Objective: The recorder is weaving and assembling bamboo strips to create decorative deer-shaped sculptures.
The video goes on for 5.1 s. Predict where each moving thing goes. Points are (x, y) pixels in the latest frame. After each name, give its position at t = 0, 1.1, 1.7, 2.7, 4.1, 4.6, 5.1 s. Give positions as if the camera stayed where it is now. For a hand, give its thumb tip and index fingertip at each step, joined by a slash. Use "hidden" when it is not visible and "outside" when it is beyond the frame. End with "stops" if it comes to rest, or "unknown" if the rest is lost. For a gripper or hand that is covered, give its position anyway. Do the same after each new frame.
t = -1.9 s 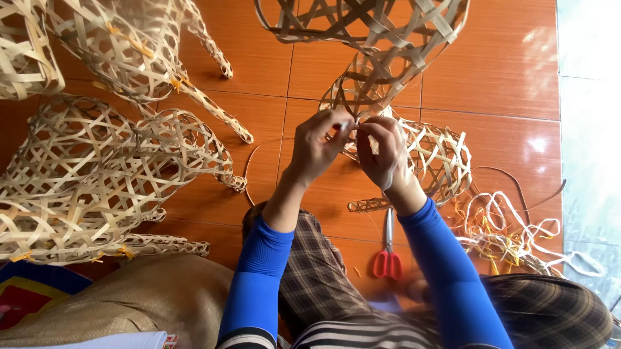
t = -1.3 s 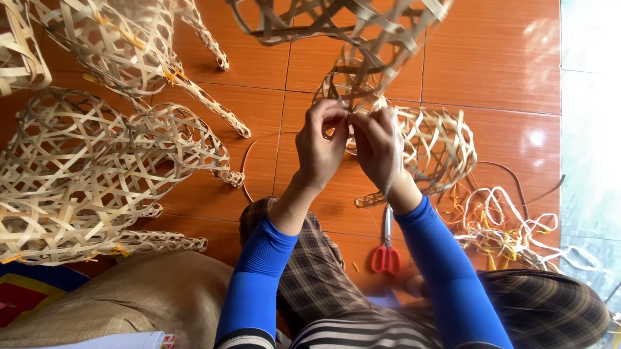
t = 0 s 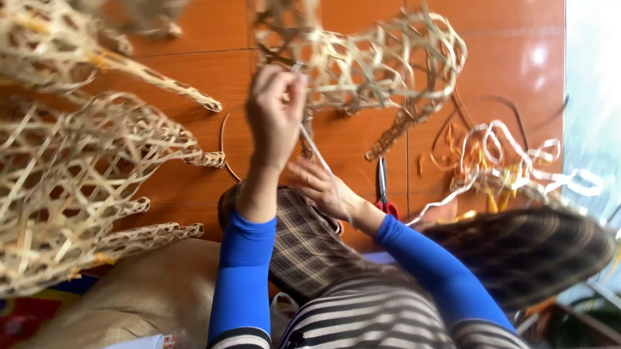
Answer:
woven bamboo deer frame: (335, 68) (328, 77) (323, 70) (247, 59) (269, 51) (300, 63) (316, 64)
red-handled scissors: (384, 197) (452, 148) (300, 112) (386, 193) stops
narrow woven bamboo leg: hidden hidden hidden (549, 178) (596, 132) (333, 126) (305, 111)
white tying string: (328, 174) (345, 183) (351, 188) (365, 234) stops
left hand: (301, 76)/(298, 86) (285, 90)/(289, 96) (279, 91)/(288, 93) (208, 72)/(188, 58) (243, 77)/(210, 64) (323, 148)/(309, 107) (321, 122)/(329, 119)
right hand: (306, 197)/(293, 184) (435, 152)/(436, 151) (313, 116)/(292, 138) (438, 138)/(442, 132) (542, 140)/(546, 136) (370, 173)/(384, 162) (343, 133)/(369, 106)

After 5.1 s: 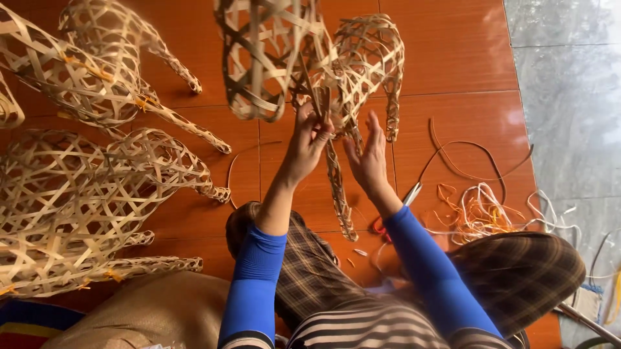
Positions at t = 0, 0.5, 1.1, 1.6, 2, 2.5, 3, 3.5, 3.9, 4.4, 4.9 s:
woven bamboo deer frame: (325, 78) (426, 79) (440, 105) (456, 117) (445, 113) (444, 113) (419, 118) (426, 105) (427, 106) (418, 110) (403, 110)
narrow woven bamboo leg: (315, 105) (298, 149) (283, 179) (274, 178) (275, 178) (275, 178) (260, 176) (305, 171) (287, 163) (264, 167) (277, 170)
left hand: (328, 124)/(335, 124) (318, 147)/(321, 131) (346, 155)/(347, 144) (344, 151)/(339, 151) (350, 152)/(350, 142) (348, 150)/(348, 151) (363, 154)/(355, 154) (368, 139)/(363, 132) (361, 146)/(358, 135) (383, 149)/(375, 134) (380, 144)/(365, 135)
right hand: (347, 141)/(369, 117) (434, 97)/(442, 77) (454, 127)/(458, 106) (453, 137)/(454, 127) (440, 145)/(429, 133) (444, 141)/(468, 123) (417, 145)/(413, 146) (423, 135)/(439, 123) (430, 136)/(447, 118) (426, 136)/(424, 121) (417, 137)/(410, 128)

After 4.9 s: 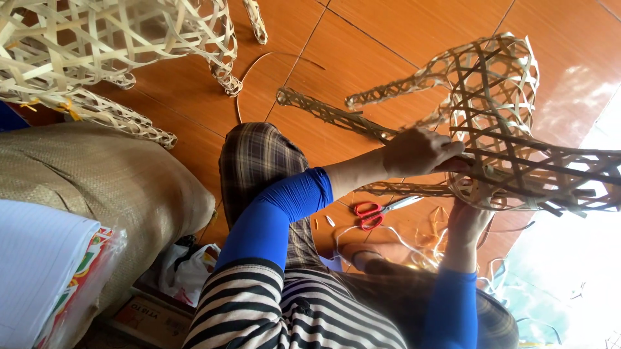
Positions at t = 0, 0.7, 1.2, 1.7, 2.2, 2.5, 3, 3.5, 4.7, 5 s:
woven bamboo deer frame: (495, 150) (495, 149) (486, 151) (487, 146) (512, 130) (505, 126) (477, 109) (495, 121) (493, 128) (495, 126)
narrow woven bamboo leg: (369, 128) (384, 144) (392, 149) (406, 153) (396, 135) (390, 138) (393, 136) (386, 139) (414, 125) (398, 133)
left hand: (460, 168)/(452, 149) (459, 160)/(456, 148) (450, 149)/(439, 143) (434, 149)/(427, 157) (445, 146)/(431, 138) (438, 144)/(427, 136) (427, 127)/(412, 134) (436, 135)/(418, 142) (438, 126)/(437, 116) (434, 130)/(440, 115)
right hand: (487, 182)/(485, 169) (468, 175)/(473, 164) (469, 171)/(456, 167) (477, 172)/(469, 158) (533, 172)/(533, 157) (532, 178)/(552, 151) (560, 166)/(593, 159) (546, 145)/(557, 160) (502, 153)/(560, 127) (518, 158)/(577, 137)

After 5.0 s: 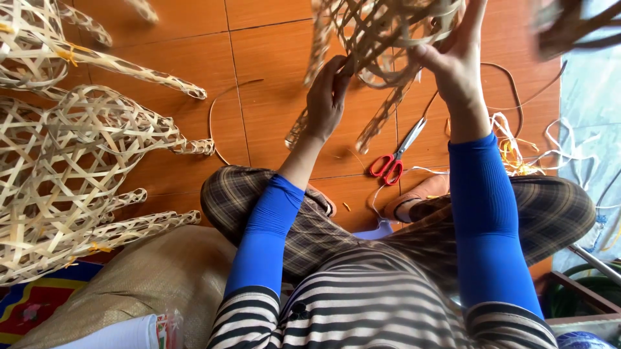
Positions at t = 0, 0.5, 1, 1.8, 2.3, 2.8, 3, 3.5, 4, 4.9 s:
woven bamboo deer frame: (388, 29) (385, 39) (382, 41) (379, 36) (356, 14) (357, 23) (350, 23) (303, 18) (298, 18) (304, 19)
narrow woven bamboo leg: (320, 99) (338, 86) (331, 85) (336, 85) (350, 94) (353, 96) (354, 96) (339, 79) stops
left hand: (347, 72)/(344, 55) (340, 58)/(356, 66) (332, 52)/(350, 67) (336, 52)/(349, 71) (335, 43)/(356, 59) (337, 46)/(357, 63) (336, 44)/(357, 51) (298, 39)/(321, 57) (301, 41)/(322, 36) (307, 45)/(321, 41)
right hand: (413, 49)/outside (399, 52)/(413, 27) (393, 52)/(395, 29) (382, 50)/(400, 31) (352, 125)/(362, 124) (354, 124)/(360, 127) (357, 123)/(367, 121) (358, 125)/(365, 120) (354, 128)/(354, 122) (341, 116)/(362, 87)

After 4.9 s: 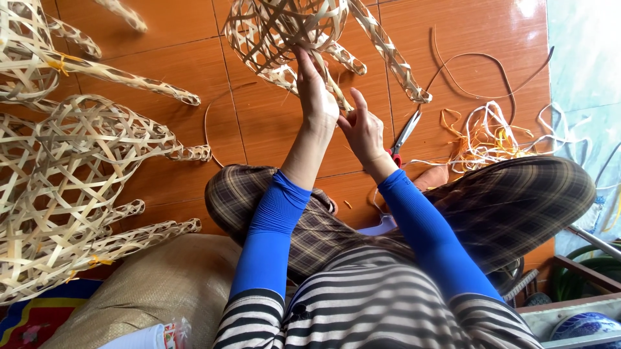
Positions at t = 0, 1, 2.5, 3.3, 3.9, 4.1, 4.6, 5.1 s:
woven bamboo deer frame: (291, 24) (347, 19) (355, 11) (369, 45) (362, 42) (366, 40) (303, 13) (311, 15)
narrow woven bamboo leg: (332, 85) (316, 81) (313, 97) (319, 93) (320, 94) (328, 106) (316, 110) (318, 123)
white tying string: (374, 196) (374, 196) (374, 196) (374, 196) (374, 196) (374, 196) (370, 196) (353, 164)
left hand: (296, 51)/(310, 45) (303, 43)/(322, 57) (313, 69)/(319, 89) (320, 58)/(340, 73) (322, 58)/(333, 77) (335, 70)/(348, 75) (317, 70)/(325, 72) (322, 88)/(324, 94)
right hand: (335, 118)/(354, 88) (379, 78)/(402, 43) outside (419, 70)/(419, 62) (394, 59)/(394, 56) (398, 63)/(401, 65) (366, 196)/(363, 190) (357, 142)/(360, 143)

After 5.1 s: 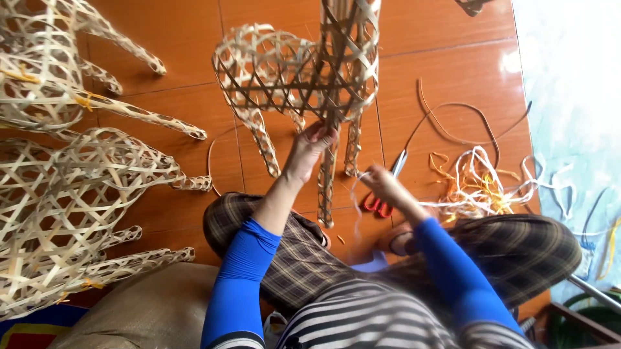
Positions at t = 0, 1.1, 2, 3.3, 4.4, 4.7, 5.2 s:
woven bamboo deer frame: (325, 73) (319, 80) (320, 81) (332, 86) (344, 92) (340, 97) (337, 98)
narrow woven bamboo leg: (328, 167) (325, 180) (323, 184) (334, 184) (342, 189) stops
white tying string: (359, 204) (343, 137) (374, 166) (328, 141) (346, 137) (344, 140) (340, 146)
left hand: (333, 136)/(334, 140) (347, 136)/(343, 124) (342, 136)/(336, 137) (337, 136)/(347, 136) (342, 150)/(352, 138) (332, 148)/(339, 155) (343, 151)/(335, 157)
right hand: (362, 180)/(365, 181) (374, 147)/(376, 129) (563, 199)/(538, 194) (363, 143)/(366, 142) (358, 138)/(353, 133) (362, 146)/(354, 131) (364, 150)/(367, 152)

